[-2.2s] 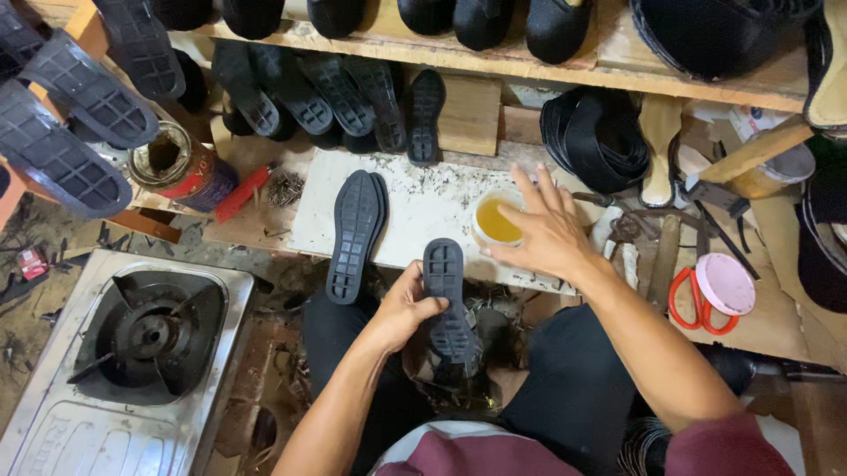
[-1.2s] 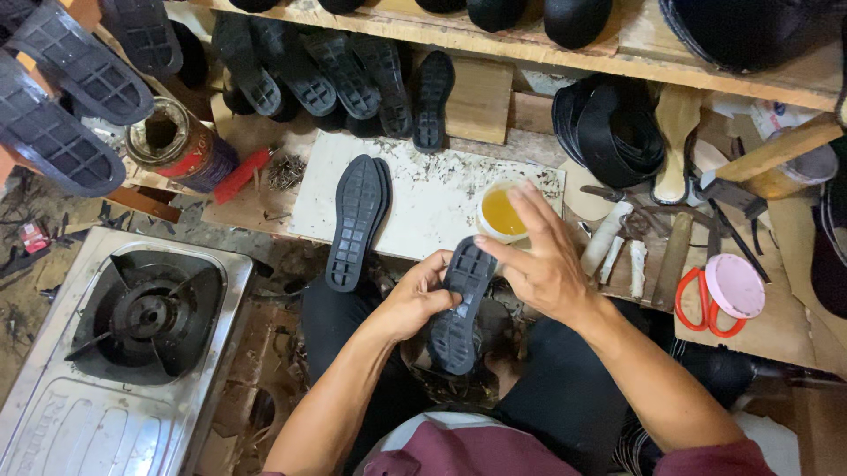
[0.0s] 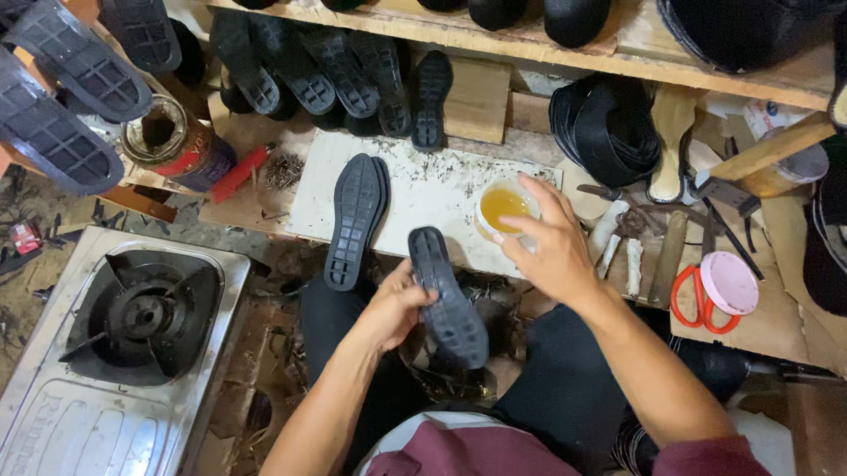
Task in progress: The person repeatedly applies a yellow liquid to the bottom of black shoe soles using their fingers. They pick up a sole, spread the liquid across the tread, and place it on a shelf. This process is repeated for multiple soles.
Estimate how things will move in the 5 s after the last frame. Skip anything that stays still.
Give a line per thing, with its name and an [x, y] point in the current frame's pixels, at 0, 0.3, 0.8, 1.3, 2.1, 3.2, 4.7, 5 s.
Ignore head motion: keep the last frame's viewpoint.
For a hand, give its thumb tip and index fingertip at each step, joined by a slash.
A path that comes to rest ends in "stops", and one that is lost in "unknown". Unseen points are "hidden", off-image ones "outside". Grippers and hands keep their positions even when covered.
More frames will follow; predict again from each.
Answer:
black rubber shoe sole: [446, 297] [437, 301] [445, 294] [440, 276] [440, 266] [435, 229] [415, 313] [432, 309]
left hand: [430, 294]/[440, 260] [428, 302]/[432, 266] [438, 306]/[454, 255] [438, 287]/[445, 251] [436, 301]/[447, 251] [443, 253]/[434, 213] [355, 289]/[424, 257] [357, 284]/[447, 253]
right hand: [496, 245]/[499, 222] [483, 250]/[496, 209] [492, 306]/[463, 285] [491, 307]/[478, 300] [496, 281]/[472, 271] [494, 286]/[462, 285] [496, 236]/[511, 223] [500, 272]/[482, 254]

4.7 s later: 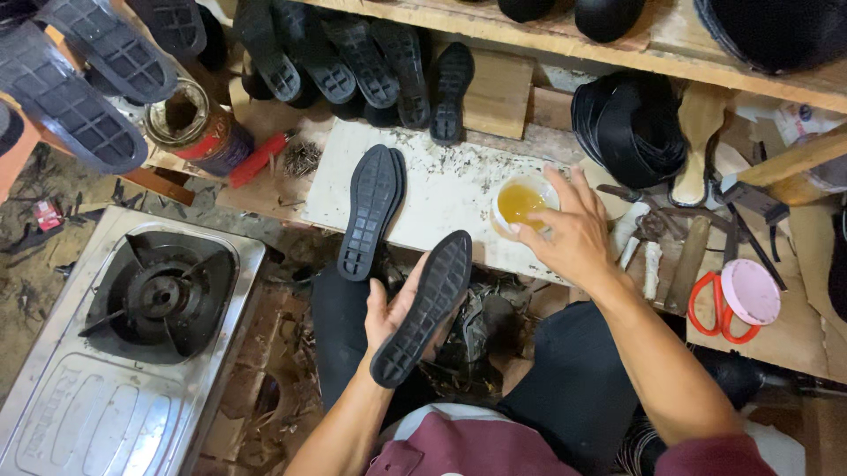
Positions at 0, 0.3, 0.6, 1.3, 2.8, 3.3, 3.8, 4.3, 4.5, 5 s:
black rubber shoe sole: [426, 307] [443, 304] [444, 304] [438, 302] [420, 236] [465, 112] [492, 85] [485, 104] stops
black rubber shoe sole: [369, 212] [369, 212] [369, 212] [369, 212] [369, 212] [369, 212] [369, 212] [373, 198] [376, 193] [356, 203]
left hand: [368, 281]/[437, 251] [370, 275]/[461, 248] [371, 271]/[465, 248] [368, 265]/[445, 240] [368, 257]/[392, 200] [361, 276]/[390, 230] [351, 289]/[384, 247] [375, 239]/[359, 212] [388, 218]/[353, 191] [377, 218]/[322, 178]
right hand: [511, 233]/[527, 221] [513, 270]/[497, 251] [482, 291]/[470, 267] [495, 268]/[501, 257] [437, 326]/[446, 267] [507, 141]/[524, 100] [458, 129]/[483, 74] [478, 183]/[487, 150] [498, 228]/[516, 193] [510, 244]/[524, 208]

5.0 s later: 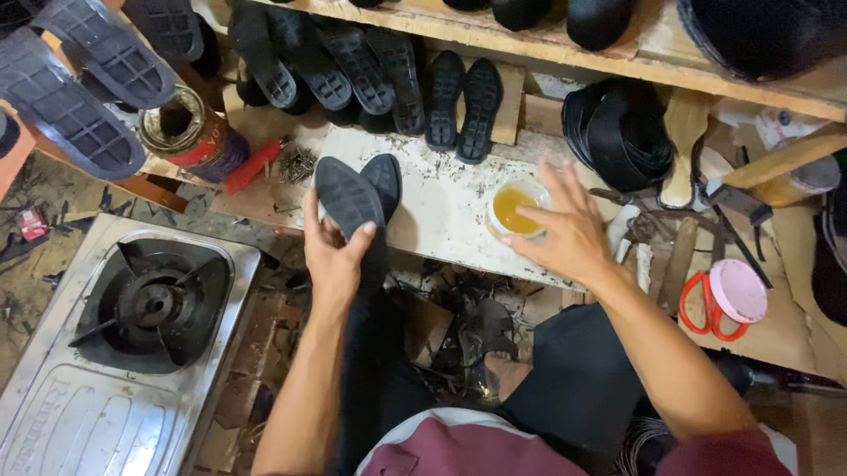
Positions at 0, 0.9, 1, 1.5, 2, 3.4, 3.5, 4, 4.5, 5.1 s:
black rubber shoe sole: [352, 209] [447, 295] [446, 312] [449, 288] [436, 261] [455, 278] [459, 279] [436, 238] [434, 228] [482, 306]
left hand: [373, 224]/[318, 184] [446, 283]/[460, 269] [448, 290]/[464, 275] [446, 279]/[459, 258] [425, 245]/[434, 232] [452, 297]/[462, 247] [454, 300]/[465, 247] [446, 274]/[443, 218] [455, 253]/[431, 203] [437, 309]/[466, 281]
right hand: [504, 247]/[518, 212] [491, 300]/[465, 284] [502, 282]/[473, 268] [498, 295]/[478, 292] [489, 297]/[471, 290] [496, 284]/[475, 275] [493, 283]/[473, 269] [488, 300]/[469, 299] [491, 297]/[461, 289] [520, 260]/[518, 198]

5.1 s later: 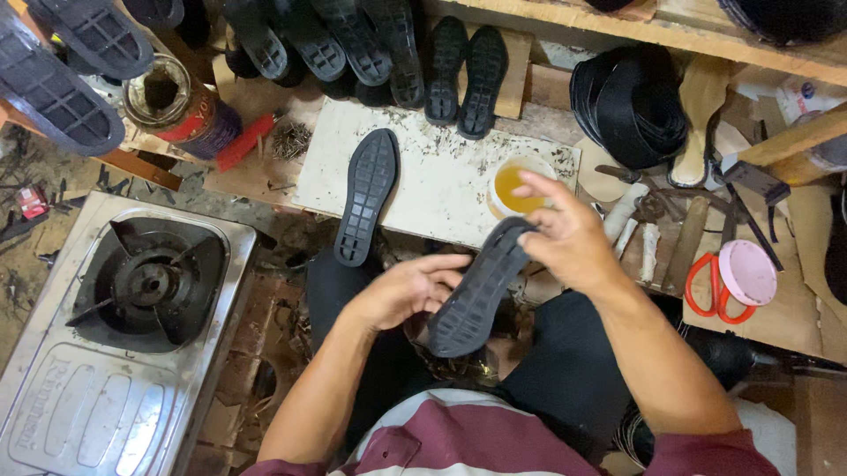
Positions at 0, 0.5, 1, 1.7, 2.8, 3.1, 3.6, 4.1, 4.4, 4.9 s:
black rubber shoe sole: [482, 287] [446, 268] [456, 265] [462, 266] [452, 266] [436, 253] [441, 254] [446, 242] [443, 231] [437, 216]
left hand: [436, 291]/[466, 261] [453, 276]/[456, 237] [452, 272]/[465, 231] [462, 278]/[469, 240] [448, 278]/[463, 241] [434, 265]/[441, 228] [438, 275]/[444, 229] [445, 267]/[449, 218] [446, 251]/[444, 204] [451, 234]/[435, 190]
right hand: [523, 240]/[521, 175] [506, 238]/[518, 200] [497, 275]/[481, 242] [502, 274]/[472, 269] [506, 273]/[483, 274] [508, 261]/[487, 259] [522, 227]/[534, 224] [503, 259]/[480, 247] [496, 276]/[469, 270] [497, 274]/[472, 263]

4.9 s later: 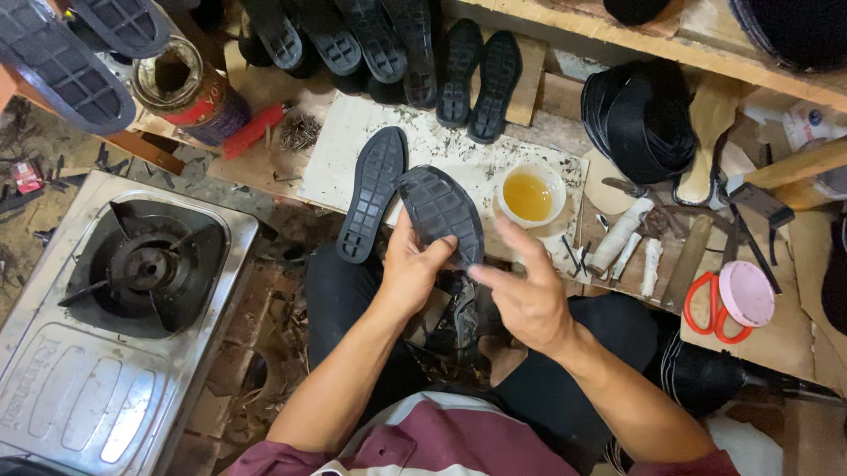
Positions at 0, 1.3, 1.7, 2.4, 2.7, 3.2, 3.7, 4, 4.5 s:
black rubber shoe sole: [442, 218] [431, 282] [431, 282] [436, 283] [431, 283] [440, 277] [442, 256] [443, 238] [443, 250]
left hand: [455, 237]/[442, 192] [366, 262]/[447, 243] [352, 267]/[440, 234] [357, 258]/[457, 231] [347, 262]/[446, 229] [351, 252]/[450, 224] [361, 229]/[453, 198] [367, 212]/[445, 179] [373, 218]/[450, 190]
right hand: [500, 280]/[476, 268] [508, 223]/[526, 187] [525, 233]/[527, 239] [447, 311]/[443, 277] [522, 226]/[534, 213] [519, 252]/[493, 230] [443, 308]/[434, 274] [442, 299]/[436, 263] [456, 273]/[450, 232]

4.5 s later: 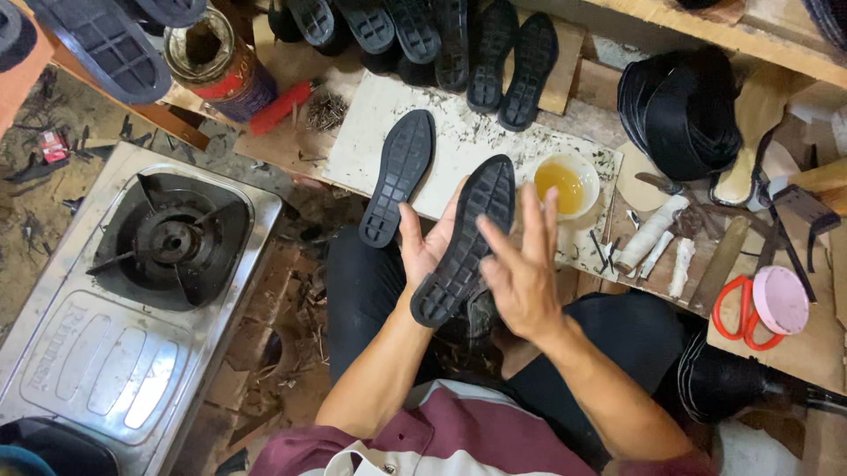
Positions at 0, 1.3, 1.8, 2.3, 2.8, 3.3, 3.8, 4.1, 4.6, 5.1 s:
black rubber shoe sole: [466, 239] [491, 141] [579, 61] [572, 78] stops
black rubber shoe sole: [398, 176] [398, 176] [398, 176] [398, 176] [407, 161] [414, 160] [403, 158] [441, 240] [475, 277] [472, 257]
left hand: [397, 204]/[476, 178] [372, 213]/[388, 165] [369, 232]/[393, 193] [375, 212]/[378, 188] [415, 184]/[375, 141] [411, 174]/[387, 134] [405, 175]/[396, 149] [436, 220]/[443, 216] [467, 273]/[486, 253] [461, 247]/[475, 234]
right hand: [480, 263]/[475, 222] [541, 184]/[560, 133] [551, 91]/[604, 32] [543, 108]/[570, 72] [552, 206]/[565, 178] [534, 218]/[555, 182] [558, 212]/[575, 211] [536, 235]/[536, 230] [526, 245]/[503, 225] [515, 257]/[497, 241]

